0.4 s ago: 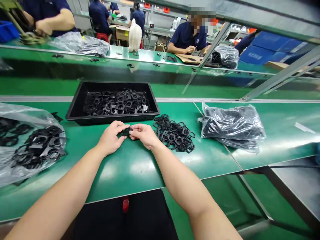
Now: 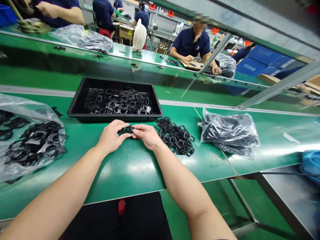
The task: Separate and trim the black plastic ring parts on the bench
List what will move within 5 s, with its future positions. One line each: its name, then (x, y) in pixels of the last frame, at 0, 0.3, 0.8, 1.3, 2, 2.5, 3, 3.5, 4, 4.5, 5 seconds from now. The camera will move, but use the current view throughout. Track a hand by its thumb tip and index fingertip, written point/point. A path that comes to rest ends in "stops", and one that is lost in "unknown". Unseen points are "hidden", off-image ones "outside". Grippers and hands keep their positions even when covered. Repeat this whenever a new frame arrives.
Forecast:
left hand: (130, 133)/(130, 125) (130, 133)/(130, 126) (133, 136)/(134, 129) (132, 135)/(133, 129) (128, 128)/(126, 127) (129, 129)/(128, 130) (128, 128)/(128, 130) (129, 127)/(128, 123) (129, 128)/(131, 128) (131, 133)/(133, 133) (129, 130)/(131, 124)

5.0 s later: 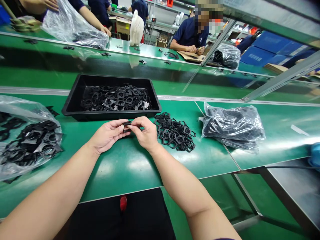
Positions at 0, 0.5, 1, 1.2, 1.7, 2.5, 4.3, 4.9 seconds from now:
black plastic ring part: (126, 126) (127, 127) (124, 129) (126, 124) (127, 125) (126, 128) (88, 98) hidden
thin black ring: (127, 126) (127, 127) (125, 129) (127, 124) (127, 125) (127, 128) (88, 98) hidden
left hand: (125, 127)/(127, 121) (126, 128)/(128, 122) (123, 121)/(129, 125) (126, 126)/(128, 122) (128, 130)/(130, 125) (129, 131)/(129, 130) (95, 102)/(86, 90) (53, 137)/(50, 131)
right hand: (130, 126)/(132, 127) (130, 126)/(132, 127) (129, 126)/(127, 119) (129, 125)/(129, 123) (130, 125)/(131, 126) (128, 127)/(128, 128) (143, 123)/(143, 116) (139, 124)/(136, 124)

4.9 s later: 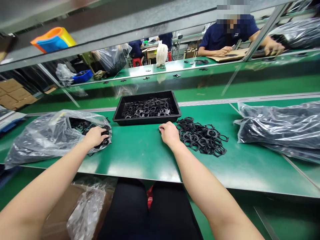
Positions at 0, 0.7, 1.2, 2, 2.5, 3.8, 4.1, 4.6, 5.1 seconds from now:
black plastic ring part: (105, 132) (105, 123) (148, 129) (149, 129) (150, 129) stops
thin black ring: (161, 129) (154, 129) stops
left hand: (108, 135)/(107, 131) (105, 122)/(105, 123) (148, 125)/(148, 122) (154, 131)/(153, 125) (154, 132)/(154, 125) (149, 125)/(150, 127) (150, 125)/(151, 127) (151, 126)/(152, 123) (151, 127)/(154, 128)
right hand: (161, 128)/(159, 128) (156, 128)/(155, 127) (155, 127)/(157, 126) (153, 127)/(155, 125) (153, 128)/(154, 124) (151, 129)/(153, 126) (152, 128)/(154, 125) stops

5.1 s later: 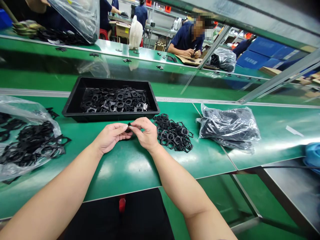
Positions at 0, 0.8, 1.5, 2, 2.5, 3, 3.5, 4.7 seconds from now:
left hand: (128, 126)/(131, 128) (129, 127)/(131, 129) (126, 125)/(128, 123) (127, 126)/(130, 124) (128, 125)/(131, 128) (129, 128)/(129, 122) (130, 130)/(130, 124) (126, 127)/(127, 128)
right hand: (131, 126)/(130, 126) (133, 126)/(131, 127) (132, 125)/(134, 121) (131, 126)/(133, 128) (131, 125)/(130, 122) (133, 125)/(133, 123) (132, 125)/(133, 128) (133, 125)/(131, 126)

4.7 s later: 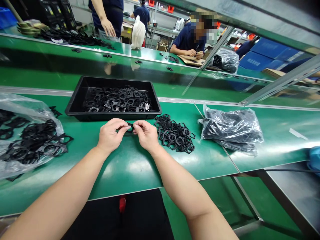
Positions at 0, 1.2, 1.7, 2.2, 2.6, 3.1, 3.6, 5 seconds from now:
left hand: (128, 127)/(129, 128) (130, 126)/(126, 121) (126, 120)/(127, 120) (130, 127)/(128, 122) (132, 129)/(128, 122) (132, 128)/(128, 122) (131, 129)/(127, 123) (128, 123)/(123, 119)

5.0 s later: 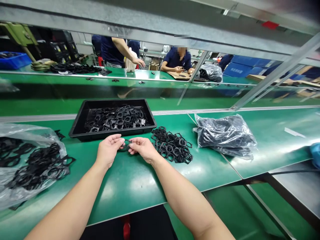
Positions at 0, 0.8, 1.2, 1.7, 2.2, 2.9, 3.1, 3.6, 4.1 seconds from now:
black plastic ring part: (125, 145) (128, 149) (129, 148) (129, 146) (130, 147) (130, 146) (129, 147) (128, 146) (93, 127)
thin black ring: (126, 145) (129, 149) (129, 148) (130, 146) (130, 147) (130, 146) (130, 147) (128, 146) (93, 127)
left hand: (125, 139)/(121, 135) (129, 148)/(124, 151) (129, 148)/(124, 150) (131, 146)/(128, 146) (131, 148)/(127, 148) (131, 148)/(127, 147) (130, 146)/(128, 145) (129, 146)/(126, 146) (93, 122)/(94, 123)
right hand: (129, 144)/(129, 142) (129, 148)/(132, 146) (130, 147)/(133, 147) (130, 145)/(132, 144) (129, 146)/(134, 145) (131, 145)/(134, 144) (130, 145)/(133, 144) (129, 144)/(133, 143) (129, 144)/(130, 144)

